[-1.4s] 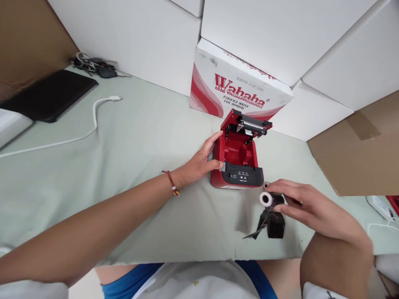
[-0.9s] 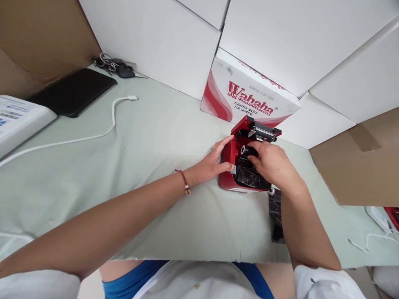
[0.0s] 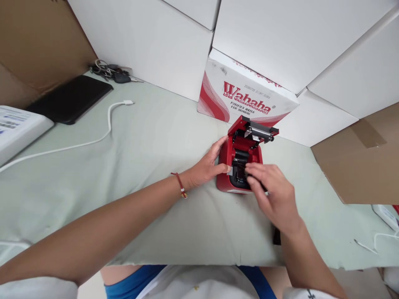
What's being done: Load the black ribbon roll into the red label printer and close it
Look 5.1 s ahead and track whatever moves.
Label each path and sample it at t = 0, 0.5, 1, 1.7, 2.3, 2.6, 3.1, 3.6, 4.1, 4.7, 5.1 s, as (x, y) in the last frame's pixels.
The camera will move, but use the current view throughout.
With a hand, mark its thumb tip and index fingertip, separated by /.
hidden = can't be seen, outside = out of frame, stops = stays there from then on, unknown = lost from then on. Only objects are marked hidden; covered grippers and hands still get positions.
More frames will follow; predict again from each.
red label printer: (240, 161) (243, 161) (252, 164) (248, 165) (246, 166) (245, 165) (245, 166) (245, 162) stops
black ribbon roll: (241, 163) (250, 164) (255, 174) (252, 178) (257, 185) (258, 185) (255, 188) (252, 171) (250, 163) (254, 186) (258, 208)
left hand: (232, 169)/(231, 136) (230, 165)/(230, 135) (239, 124)/(246, 136) (232, 171)/(239, 156) (231, 169)/(235, 135) (232, 169)/(234, 132) (236, 171)/(234, 132) (233, 172)/(229, 129) (233, 166)/(233, 135) (232, 161)/(233, 136) (231, 159)/(233, 136)
right hand: (249, 178)/(241, 170) (251, 200)/(244, 186) (253, 202)/(247, 188) (253, 202)/(243, 192) (254, 200)/(244, 192) (256, 201)/(247, 194) (257, 200)/(247, 193) (255, 200)/(246, 193) (252, 159)/(244, 159) unknown

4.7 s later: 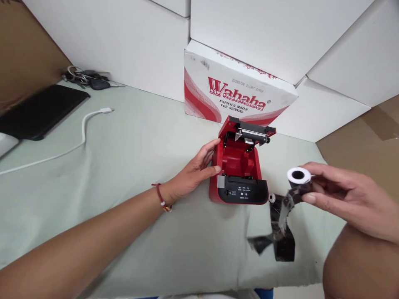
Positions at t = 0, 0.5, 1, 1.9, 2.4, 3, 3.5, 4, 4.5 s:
black ribbon roll: (245, 203) (249, 230) stops
black ribbon roll: (282, 232) (282, 232) (266, 208) (238, 168) (234, 171) (239, 172) (242, 188) (240, 190) (236, 171)
left hand: (221, 170)/(224, 140) (221, 167)/(223, 140) (222, 168)/(224, 140) (223, 168)/(225, 140) (223, 168)/(224, 139) (220, 119)/(227, 113) (218, 171)/(232, 174) (223, 181)/(233, 166) (226, 180)/(219, 133)

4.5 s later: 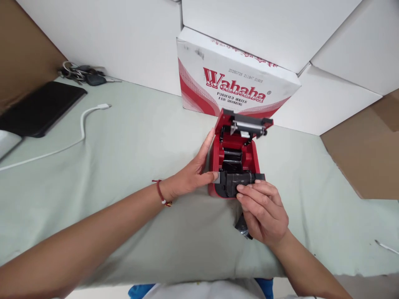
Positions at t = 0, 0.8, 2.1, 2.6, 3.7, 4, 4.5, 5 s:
black ribbon roll: (243, 226) (243, 226) (256, 174) (233, 160) (235, 163) (234, 163) (236, 183) (238, 185)
black ribbon roll: (233, 165) (235, 166) (286, 215) stops
left hand: (223, 174)/(216, 126) (221, 172)/(221, 131) (221, 172)/(221, 131) (221, 172)/(221, 132) (219, 166)/(219, 127) (223, 103)/(238, 101) (216, 172)/(237, 157) (221, 175)/(232, 153)
right hand: (249, 202)/(235, 197) (237, 161)/(236, 156) (263, 171)/(257, 156) (235, 154)/(227, 146) (248, 207)/(238, 192) (248, 206)/(238, 192) (250, 207)/(237, 195) (255, 211)/(241, 204)

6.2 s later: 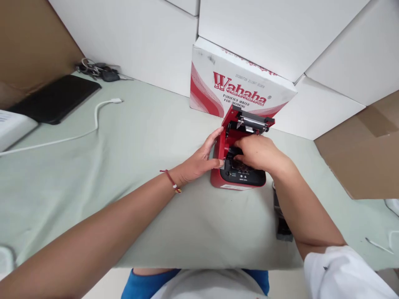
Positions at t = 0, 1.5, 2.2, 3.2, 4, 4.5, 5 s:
red label printer: (238, 155) (238, 154) (237, 155) (243, 159) (239, 154) (245, 151) (241, 156)
black ribbon roll: (236, 155) (251, 215) stops
black ribbon roll: (281, 218) (260, 169) (239, 159) (240, 174) (237, 158) (236, 176) (239, 174)
left hand: (227, 164)/(225, 127) (225, 163)/(224, 127) (224, 162)/(222, 128) (221, 133)/(234, 139) (219, 146)/(221, 124) (220, 123)/(236, 143) (229, 163)/(232, 157)
right hand: (238, 156)/(236, 151) (268, 163)/(262, 157) (238, 150)/(231, 144) (248, 196)/(241, 183) (249, 193)/(238, 184) (249, 194)/(236, 188) (248, 194)/(239, 184)

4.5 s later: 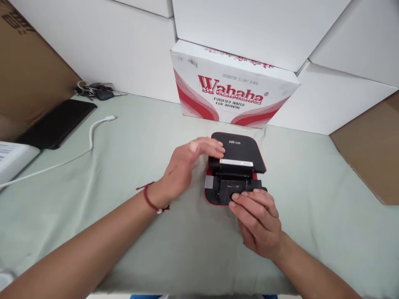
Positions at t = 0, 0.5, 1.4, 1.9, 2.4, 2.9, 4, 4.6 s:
red label printer: (234, 166) (234, 169) (233, 168) (232, 167) (232, 168) (231, 168) (224, 169) (234, 170)
black ribbon roll: (243, 244) (243, 244) (243, 244) (243, 244) (243, 244) (254, 220) (210, 185) (231, 175)
black ribbon roll: (233, 189) (235, 187) (230, 176) (237, 158) (295, 211) (289, 217) stops
left hand: (197, 139)/(224, 156) (218, 179)/(224, 171) (218, 177)/(209, 136) (217, 173)/(217, 140) unknown
right hand: (246, 212)/(228, 208) (245, 212)/(229, 204) (248, 208)/(233, 204) (234, 163)/(233, 158) (294, 196)/(289, 189) (259, 200)/(251, 192) (227, 188)/(218, 177) (236, 216)/(221, 202)

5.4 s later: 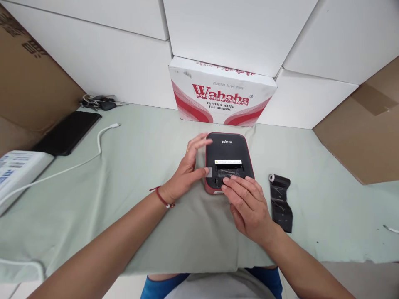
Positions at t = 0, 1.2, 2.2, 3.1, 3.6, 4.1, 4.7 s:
black ribbon roll: (228, 174) (221, 161) (236, 215) stops
black ribbon roll: (281, 200) (281, 200) (280, 193) (253, 202) (227, 162) (217, 169) (222, 168)
left hand: (211, 170)/(212, 145) (213, 169)/(212, 138) (211, 167)/(213, 138) (213, 167)/(212, 137) (213, 168)/(213, 137) (213, 168)/(213, 137) (209, 163)/(209, 138)
right hand: (235, 200)/(220, 190) (235, 160)/(230, 153) (282, 183)/(274, 176) (260, 188)/(252, 174) (231, 155)/(225, 146) (222, 161)/(215, 153) (235, 192)/(226, 181)

